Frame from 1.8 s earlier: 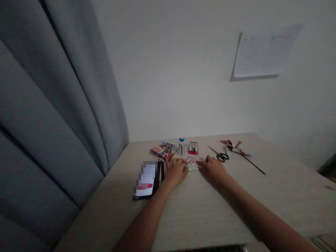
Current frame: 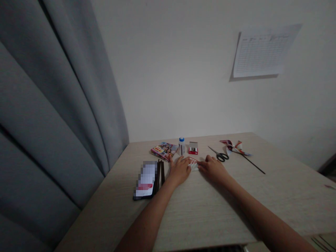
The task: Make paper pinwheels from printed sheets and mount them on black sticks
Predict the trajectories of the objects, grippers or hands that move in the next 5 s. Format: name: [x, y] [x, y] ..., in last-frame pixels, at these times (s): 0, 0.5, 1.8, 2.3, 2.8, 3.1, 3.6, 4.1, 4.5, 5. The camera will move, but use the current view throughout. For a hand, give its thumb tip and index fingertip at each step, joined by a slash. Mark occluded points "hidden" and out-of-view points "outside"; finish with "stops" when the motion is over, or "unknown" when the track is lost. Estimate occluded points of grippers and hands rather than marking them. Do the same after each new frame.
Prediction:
right hand: [200, 167]/[198, 163] [195, 168]/[199, 163] [211, 167]/[206, 155] [215, 163]/[206, 155] [200, 166]/[200, 159] [206, 168]/[203, 158] [213, 166]/[203, 157] [213, 164]/[203, 160] [199, 167]/[195, 161] [198, 168]/[195, 160]

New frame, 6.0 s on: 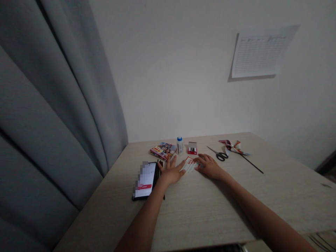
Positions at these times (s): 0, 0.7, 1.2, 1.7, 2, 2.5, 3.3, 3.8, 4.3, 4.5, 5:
left hand: [185, 170]/[185, 161] [180, 172]/[180, 162] [176, 166]/[176, 167] [176, 170]/[178, 169] [176, 169]/[178, 169] [177, 170]/[177, 170] [177, 171]/[174, 169] [178, 167]/[174, 162] [180, 169]/[174, 163] [179, 170]/[174, 163] [177, 171]/[175, 164]

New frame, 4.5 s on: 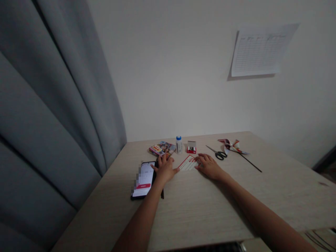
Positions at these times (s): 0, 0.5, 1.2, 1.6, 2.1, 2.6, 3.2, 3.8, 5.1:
left hand: [178, 169]/[173, 162] [175, 170]/[174, 163] [171, 168]/[171, 158] [186, 168]/[188, 162] [187, 170]/[187, 163] [187, 169]/[187, 163] [186, 170]/[186, 163] [186, 170]/[186, 163] [190, 170]/[186, 163]

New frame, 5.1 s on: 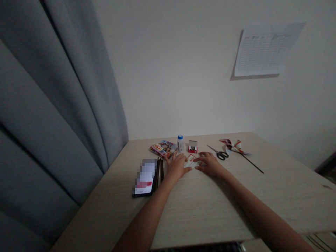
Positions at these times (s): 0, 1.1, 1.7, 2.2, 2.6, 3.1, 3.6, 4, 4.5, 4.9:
left hand: [191, 169]/[187, 162] [177, 169]/[176, 161] [183, 163]/[184, 160] [188, 168]/[188, 161] [188, 169]/[188, 161] [188, 168]/[188, 161] [188, 168]/[188, 160] [188, 168]/[184, 160] [186, 166]/[184, 159] [184, 165]/[184, 157]
right hand: [197, 168]/[194, 161] [198, 168]/[195, 161] [197, 168]/[195, 161] [198, 168]/[195, 161] [207, 169]/[198, 159] [211, 169]/[200, 159] [215, 168]/[203, 160] [203, 167]/[199, 160] [202, 164]/[199, 158] [202, 164]/[200, 158]

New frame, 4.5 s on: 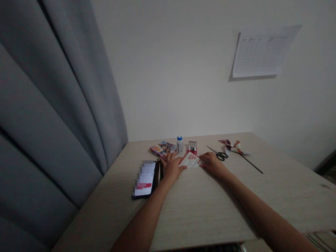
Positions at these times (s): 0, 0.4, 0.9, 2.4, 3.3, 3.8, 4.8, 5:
square printed paper sheet: [191, 161] [191, 160] [192, 161] [191, 169] stops
left hand: [186, 167]/[183, 160] [184, 166]/[183, 158] [181, 160]/[181, 161] [181, 168]/[181, 160] [188, 172]/[184, 162] [183, 166]/[184, 159] [188, 172]/[188, 165] [189, 184]/[188, 165]
right hand: [201, 165]/[198, 159] [201, 165]/[199, 159] [204, 162]/[201, 162] [203, 167]/[201, 167] [206, 169]/[206, 168] [202, 168]/[198, 167] [200, 170]/[196, 168] [202, 173]/[197, 169]

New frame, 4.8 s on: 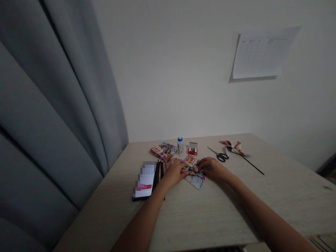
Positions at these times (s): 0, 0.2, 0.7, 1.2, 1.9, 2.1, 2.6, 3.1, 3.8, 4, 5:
square printed paper sheet: [193, 172] [193, 172] [193, 171] [193, 170] [193, 165] [193, 165] [192, 163] [192, 162] [192, 166] [192, 166] [192, 162]
left hand: [189, 174]/[189, 166] [189, 186]/[189, 167] [187, 181]/[187, 168] [187, 175]/[186, 170] [186, 171]/[185, 169] [186, 173]/[186, 170] [185, 170]/[185, 170] [183, 167]/[183, 168] [187, 174]/[186, 166] [188, 175]/[188, 166] [185, 167]/[185, 165]
right hand: [201, 172]/[197, 170] [202, 174]/[198, 171] [204, 180]/[198, 170] [205, 177]/[200, 171] [204, 166]/[203, 169] [204, 165]/[203, 168] [204, 162]/[204, 166] [204, 161]/[203, 165] [204, 171]/[197, 165] [204, 171]/[195, 166] [200, 165]/[198, 156]

